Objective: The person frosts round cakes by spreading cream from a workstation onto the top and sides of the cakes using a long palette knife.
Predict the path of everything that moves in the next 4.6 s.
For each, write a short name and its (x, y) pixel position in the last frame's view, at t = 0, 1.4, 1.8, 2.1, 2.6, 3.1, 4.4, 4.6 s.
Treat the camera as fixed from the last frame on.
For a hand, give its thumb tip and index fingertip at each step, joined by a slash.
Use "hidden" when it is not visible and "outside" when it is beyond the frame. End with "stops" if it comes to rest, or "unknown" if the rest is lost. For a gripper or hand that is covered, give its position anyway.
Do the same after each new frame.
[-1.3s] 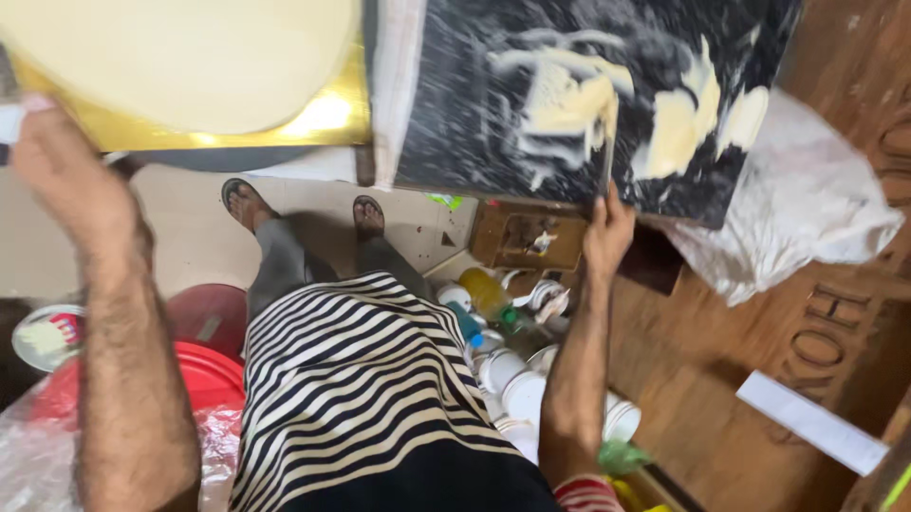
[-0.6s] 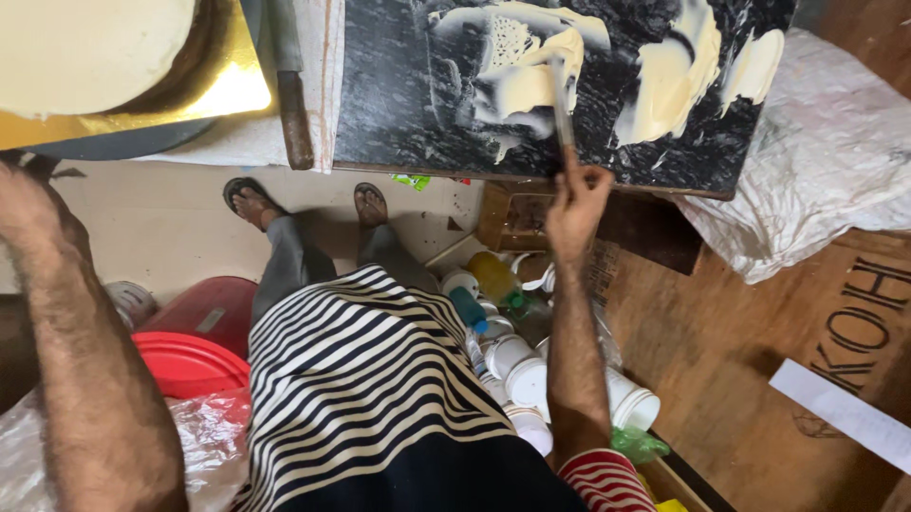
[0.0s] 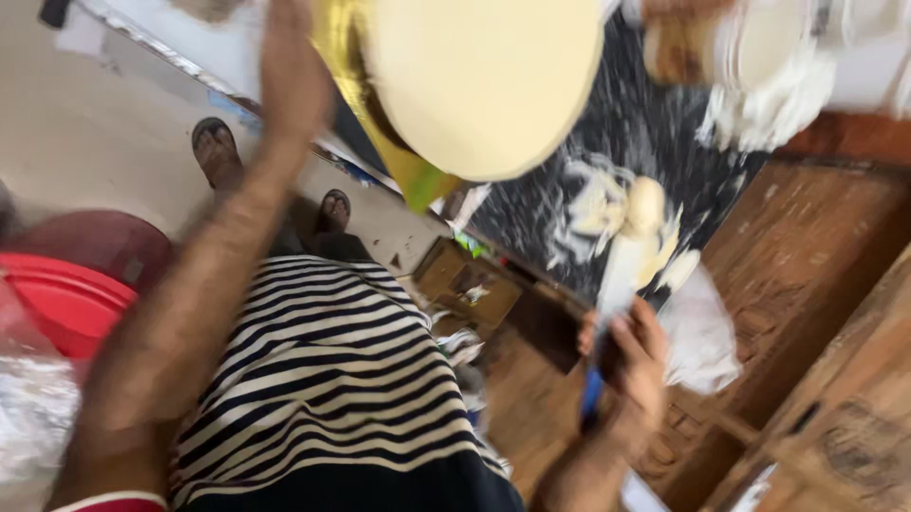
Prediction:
long palette knife with blue handle: (613, 296) (473, 108) (690, 306) (636, 250) (633, 255) (642, 258) (743, 207) (595, 60)
round frosted cake on gold board: (477, 64) (481, 12) (575, 56) outside outside outside (560, 41) (530, 43)
dark round cake turntable: (391, 128) (431, 15) (463, 77) (433, 88) outside outside (480, 43) (460, 34)
left hand: (303, 18)/outside outside/(424, 5) outside outside outside (294, 7)/outside (439, 76)/(422, 56) (445, 64)/(440, 47)
right hand: (618, 321)/(623, 296) (516, 129)/(479, 94) (698, 359)/(705, 321) (616, 285)/(631, 271) (616, 292)/(627, 279) (610, 298)/(629, 283) (748, 246)/(749, 209) (668, 107)/(640, 50)

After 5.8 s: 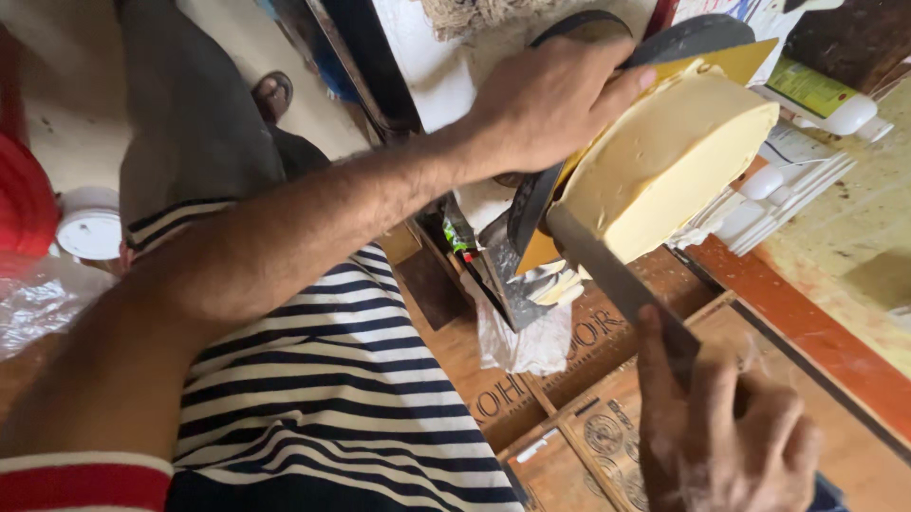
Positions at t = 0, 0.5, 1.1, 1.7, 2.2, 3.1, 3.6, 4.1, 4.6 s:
long palette knife with blue handle: (633, 296) (676, 313) (609, 309) (557, 237) (579, 227) (591, 255) (588, 301) (839, 210) (767, 148)
round frosted cake on gold board: (669, 164) (615, 115) outside outside outside outside (604, 45) (738, 98) (727, 105)
dark round cake turntable: (605, 121) (498, 125) outside outside outside (543, 5) (526, 87) (657, 50) (659, 58)
left hand: (645, 72)/(628, 68) outside outside outside outside outside outside (603, 146)/(586, 102) (613, 156)/(611, 92)
right hand: (685, 366)/(665, 308) (619, 368)/(649, 347) (572, 324)/(590, 317) (529, 268)/(551, 259) (534, 242)/(557, 243) (564, 288)/(582, 276) (582, 321)/(588, 300) (872, 278)/(882, 231) (875, 204)/(818, 156)

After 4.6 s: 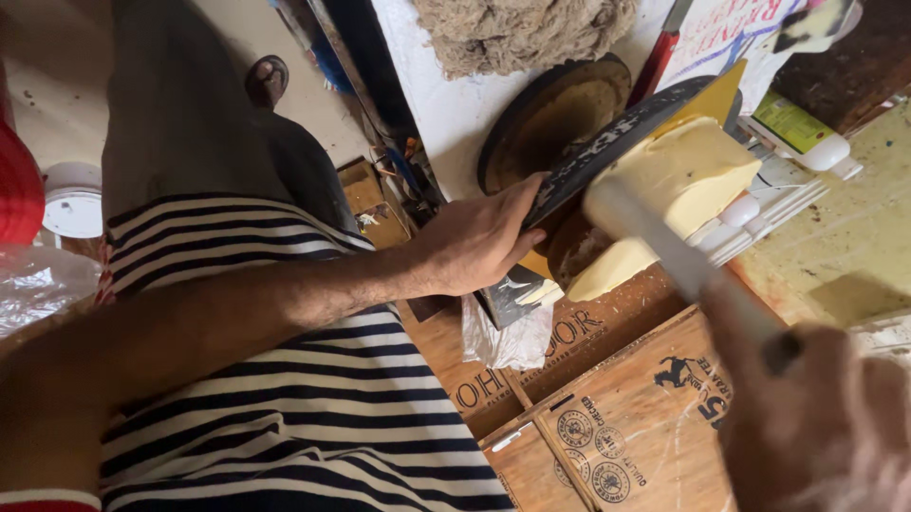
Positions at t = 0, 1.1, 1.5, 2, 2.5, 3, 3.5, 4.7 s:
long palette knife with blue handle: (683, 263) (650, 408) (588, 288) (599, 306) (569, 294) (576, 284) (595, 350) (771, 220)
round frosted cake on gold board: (655, 203) (665, 264) (567, 108) (614, 98) (615, 98) (546, 76) (633, 149) (680, 209)
dark round cake turntable: (591, 142) (568, 242) (519, 152) (570, 123) (566, 126) (499, 115) (522, 165) (631, 161)
left hand: (537, 237)/(538, 171) (558, 206)/(564, 155) (463, 164)/(470, 102) (496, 196)/(509, 125) (503, 189)/(501, 135) (446, 135)/(461, 80) (509, 45)/(505, 22) (618, 182)/(603, 174)
right hand: (779, 348)/(728, 285) (631, 443)/(649, 429) (561, 300)/(571, 293) (575, 314)/(583, 310) (561, 306)/(559, 302) (553, 308)/(569, 300) (584, 365)/(593, 346) (827, 320)/(799, 272)

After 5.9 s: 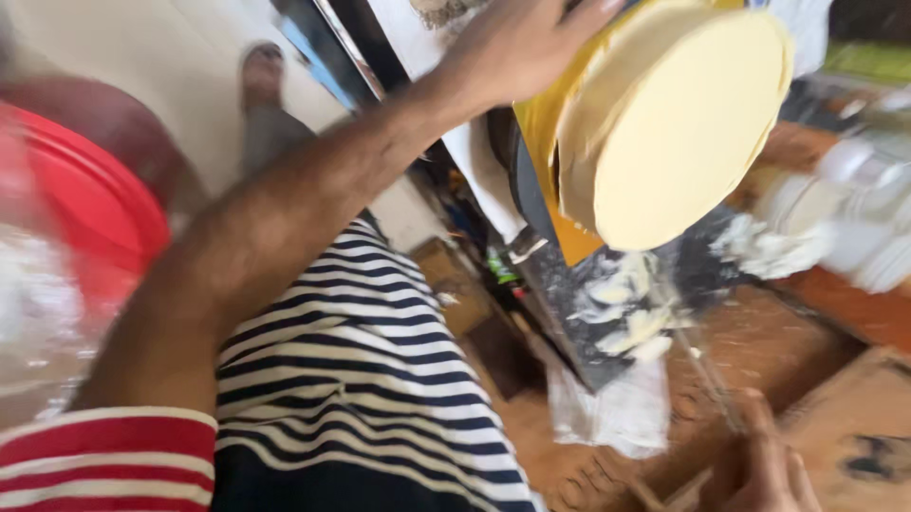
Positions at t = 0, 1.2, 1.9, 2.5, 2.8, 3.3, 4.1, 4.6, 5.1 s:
long palette knife with blue handle: (709, 377) (629, 305) (615, 307) (716, 378) (692, 261) (596, 233) (599, 308) (658, 331) (673, 306)
round frosted cake on gold board: hidden (620, 61) (579, 92) (658, 164) (594, 198) (557, 182) (624, 180) (662, 179) (683, 106)
dark round cake turntable: hidden (590, 94) (545, 129) (546, 187) (552, 159) (515, 144) (575, 173) (611, 190) (650, 123)
right hand: (742, 427)/(742, 387) (603, 331)/(613, 324) (594, 342)/(608, 327) (691, 426)/(701, 395) (749, 339)/(732, 291) (681, 288)/(631, 245) (651, 374)/(627, 326) (627, 345)/(653, 341) (616, 346)/(655, 330)

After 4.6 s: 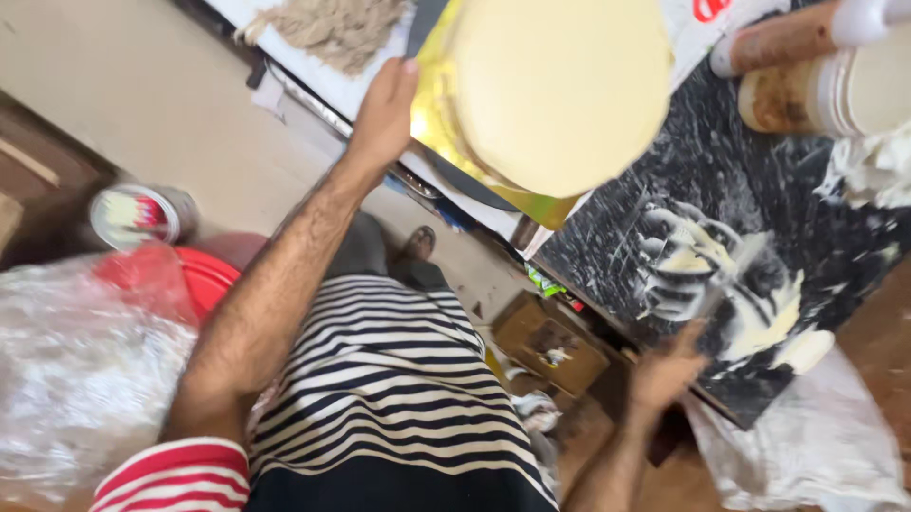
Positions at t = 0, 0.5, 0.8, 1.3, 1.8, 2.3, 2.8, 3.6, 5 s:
long palette knife with blue handle: (707, 306) (657, 239) (628, 114) (495, 70) (490, 84) (490, 89) (498, 96) (541, 100) (516, 93)
round frosted cake on gold board: (555, 85) outside (519, 7) (514, 18) (506, 16) (511, 24) (516, 32) stops
dark round cake turntable: (505, 114) (491, 26) (493, 36) (495, 42) (494, 35) (497, 41) stops
left hand: (410, 65)/(425, 73) (390, 123)/(391, 77) (364, 114)/(379, 54) (397, 174)/(416, 130) (383, 165)/(401, 110) (390, 174)/(405, 109) (391, 175)/(412, 129) (429, 180)/(431, 164) (403, 228)/(444, 173)
right hand: (672, 334)/(700, 319) (600, 305)/(640, 274) (594, 199)/(624, 163) (503, 180)/(520, 135) (498, 189)/(512, 146) (498, 196)/(513, 153) (500, 205)/(516, 163) (521, 207)/(542, 161) (500, 199)/(519, 149)

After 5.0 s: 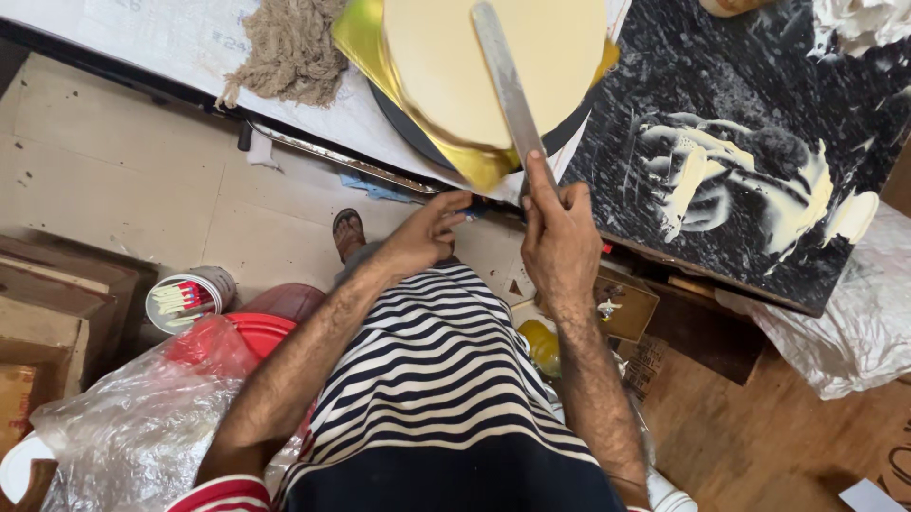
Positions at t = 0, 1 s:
long palette knife with blue handle: (514, 107) (745, 300)
left hand: (446, 255)/(467, 194) (377, 142)/(381, 129)
right hand: (529, 203)/(533, 155) (704, 323)/(718, 314)

